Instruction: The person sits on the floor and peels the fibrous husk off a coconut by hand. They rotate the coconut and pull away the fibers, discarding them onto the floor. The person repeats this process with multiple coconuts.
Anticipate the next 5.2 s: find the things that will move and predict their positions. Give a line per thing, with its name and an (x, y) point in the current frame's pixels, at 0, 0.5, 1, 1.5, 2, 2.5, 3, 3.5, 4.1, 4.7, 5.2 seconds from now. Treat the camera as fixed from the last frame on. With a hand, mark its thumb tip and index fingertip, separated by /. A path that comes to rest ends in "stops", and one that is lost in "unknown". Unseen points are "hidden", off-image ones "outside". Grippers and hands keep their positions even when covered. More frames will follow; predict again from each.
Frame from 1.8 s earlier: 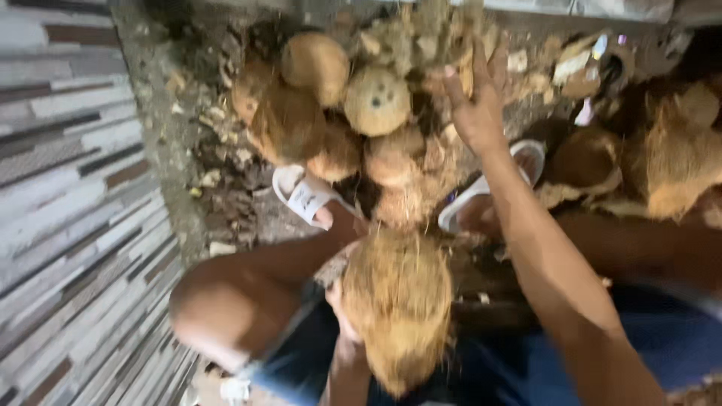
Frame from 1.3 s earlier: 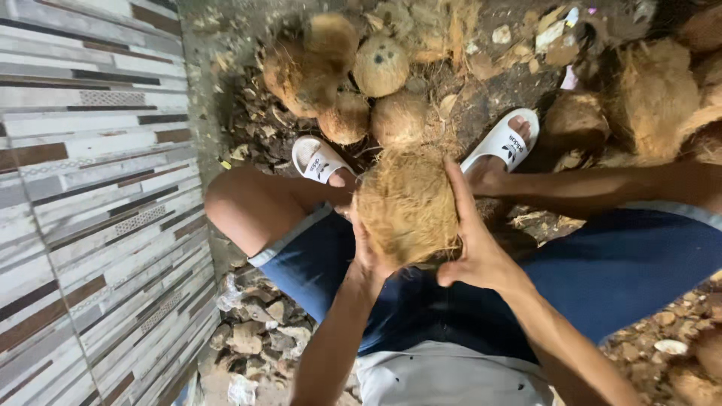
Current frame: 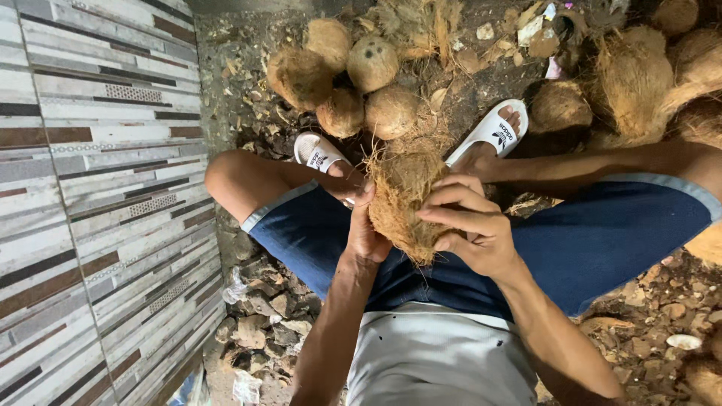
fibrous brown coconut: (408, 205) (411, 206) (410, 203) (415, 201) (408, 194) (406, 194) (406, 193) (403, 193) (416, 213) (415, 212) (422, 214)
left hand: (374, 180)/(396, 174) (375, 179)/(394, 176) (374, 178)/(397, 175) (376, 180)/(400, 170) (371, 170)/(380, 157) (370, 168)/(395, 165) (368, 170)/(394, 168) (365, 169)/(392, 169) (398, 181)/(401, 176) (397, 176)/(400, 171) (413, 179)/(418, 174)
right hand: (430, 254)/(422, 221) (460, 208)/(448, 218) (434, 242)/(425, 205) (478, 186)/(454, 200) (448, 218)/(436, 186) (432, 250)/(428, 229) (417, 246)/(419, 229) (431, 228)/(426, 217) (431, 251)/(421, 262) (425, 240)/(410, 233) (432, 206)/(427, 222)

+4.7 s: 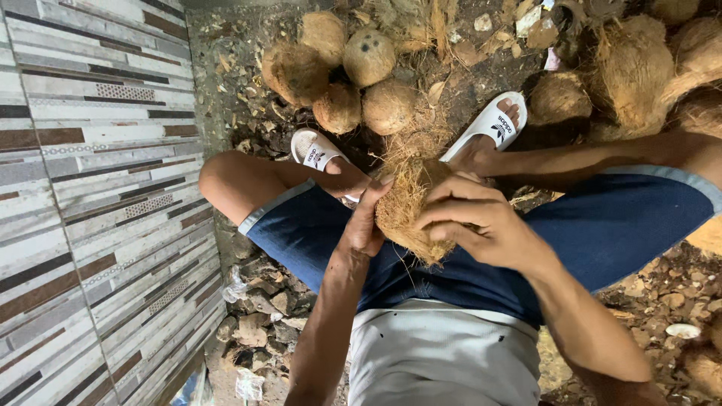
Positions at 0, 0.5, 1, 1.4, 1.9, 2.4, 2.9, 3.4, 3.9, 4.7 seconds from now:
fibrous brown coconut: (415, 209) (422, 210) (420, 203) (419, 197) (417, 191) (414, 196) (415, 190) (409, 206) (417, 211) (421, 227)
left hand: (396, 173)/(399, 167) (412, 175)/(417, 170) (395, 163)/(410, 169) (392, 168)/(403, 168) (385, 165)/(404, 157) (386, 170)/(398, 159) (386, 193)/(384, 164) (384, 174)/(387, 155) (397, 170)/(410, 160) (408, 165)/(427, 175)
right hand: (426, 238)/(411, 231) (433, 203)/(428, 219) (435, 226)/(427, 203) (433, 195)/(427, 205) (432, 188)/(428, 198) (420, 186)/(413, 197) (443, 182)/(436, 197) (414, 251)/(402, 219) (428, 208)/(427, 216) (421, 257)/(418, 260)

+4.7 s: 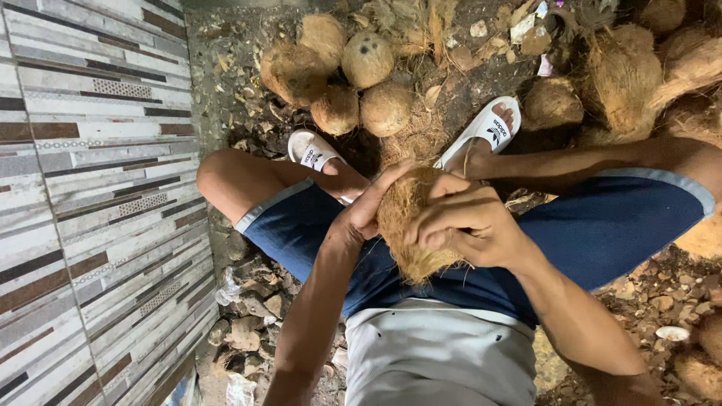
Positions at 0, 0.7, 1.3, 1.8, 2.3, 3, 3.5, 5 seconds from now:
fibrous brown coconut: (420, 222) (430, 212) (421, 223) (427, 220) (430, 217) (433, 209) (428, 207) (426, 211)
left hand: (407, 161)/(424, 173) (416, 243)/(431, 170) (422, 229)/(439, 190) (436, 210)/(427, 182) (444, 203)/(444, 185) (456, 185)/(452, 194) (455, 174)/(450, 191) (443, 180)/(446, 189)
right hand: (421, 250)/(418, 253) (436, 206)/(434, 210) (435, 224)/(427, 239) (437, 219)/(429, 240) (438, 229)/(434, 249) (447, 227)/(441, 202) (428, 219)/(431, 204) (431, 211)/(424, 214)

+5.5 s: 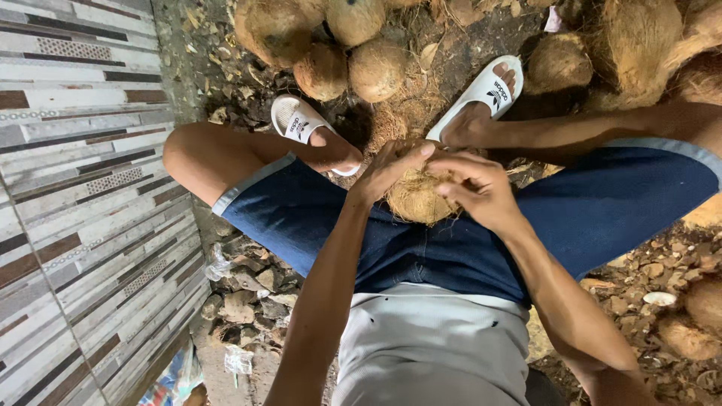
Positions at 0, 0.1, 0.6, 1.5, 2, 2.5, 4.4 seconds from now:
fibrous brown coconut: (422, 185) (422, 184) (418, 184) (425, 185) (420, 184) (425, 184) (367, 145)
left hand: (434, 150)/(429, 163) (435, 148)/(438, 162) (434, 153)/(446, 153) (445, 171)/(440, 165) (453, 164)/(449, 159) (460, 162)/(441, 159) (335, 132)/(347, 113)
right hand: (439, 189)/(431, 169) (427, 191)/(421, 173) (426, 196)/(413, 176) (453, 189)/(444, 216) (437, 181)/(430, 199) (449, 181)/(447, 210) outside

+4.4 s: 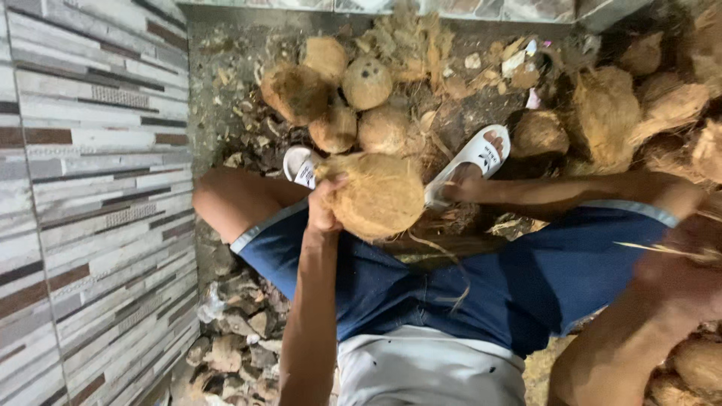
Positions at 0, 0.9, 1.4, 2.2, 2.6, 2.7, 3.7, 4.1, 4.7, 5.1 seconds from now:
fibrous brown coconut: (376, 196) (394, 197) (396, 275) (392, 269) (396, 196) (402, 206) (430, 235) (430, 242) (443, 256) (425, 235)
tuft of husk fibers: (683, 250) (442, 115) (447, 63) (431, 61) stops
left hand: (348, 183)/(359, 167) (390, 186)/(387, 177) (322, 191)/(336, 203) (323, 188)/(333, 196) (387, 193)/(386, 167) (394, 205)/(394, 174) (365, 221)/(401, 210) (386, 245)/(395, 205) (399, 237)/(422, 222) (385, 248)/(384, 204)
right hand: (712, 233)/(688, 237) (435, 139)/(436, 117) (449, 71)/(445, 69) (422, 37)/(448, 29) (444, 130)/(407, 137) (454, 184)/(416, 158) (466, 263)/(466, 194) (454, 281)/(460, 200) (494, 256)/(452, 222) (448, 241)/(476, 198)

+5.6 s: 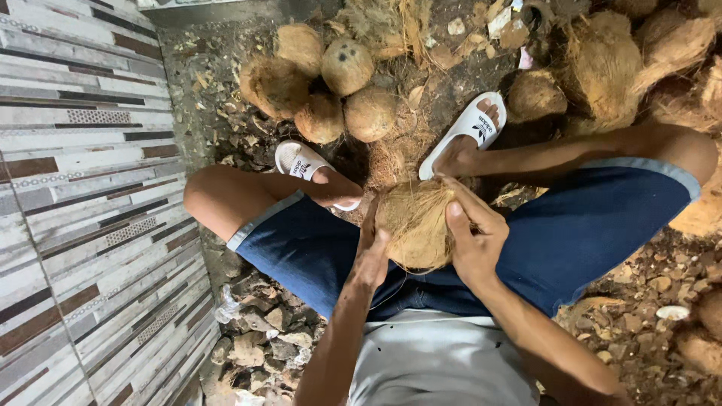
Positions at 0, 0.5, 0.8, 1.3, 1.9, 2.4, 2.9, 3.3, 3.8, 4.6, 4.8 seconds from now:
fibrous brown coconut: (419, 224) (418, 231) (416, 230) (411, 224) (412, 224) (407, 227) (403, 222) (416, 219) (415, 220) (422, 219) (421, 220)
left hand: (389, 239)/(394, 191) (409, 234)/(389, 185) (404, 237)/(387, 183) (411, 220)/(381, 182) (390, 215)/(383, 183) (370, 215)/(395, 195) (368, 212)/(401, 199) (417, 212)/(409, 179) (422, 206)/(415, 185) (430, 217)/(427, 187) (431, 212)/(426, 192)
right hand: (451, 208)/(448, 187) (437, 225)/(450, 221) (441, 220)/(452, 218) (445, 206)/(443, 219) (436, 227)/(445, 215) (435, 240)/(424, 212) (424, 226)/(425, 227) (424, 225)/(428, 226) (425, 237)/(418, 224) (410, 245)/(424, 250) (409, 239)/(421, 250)

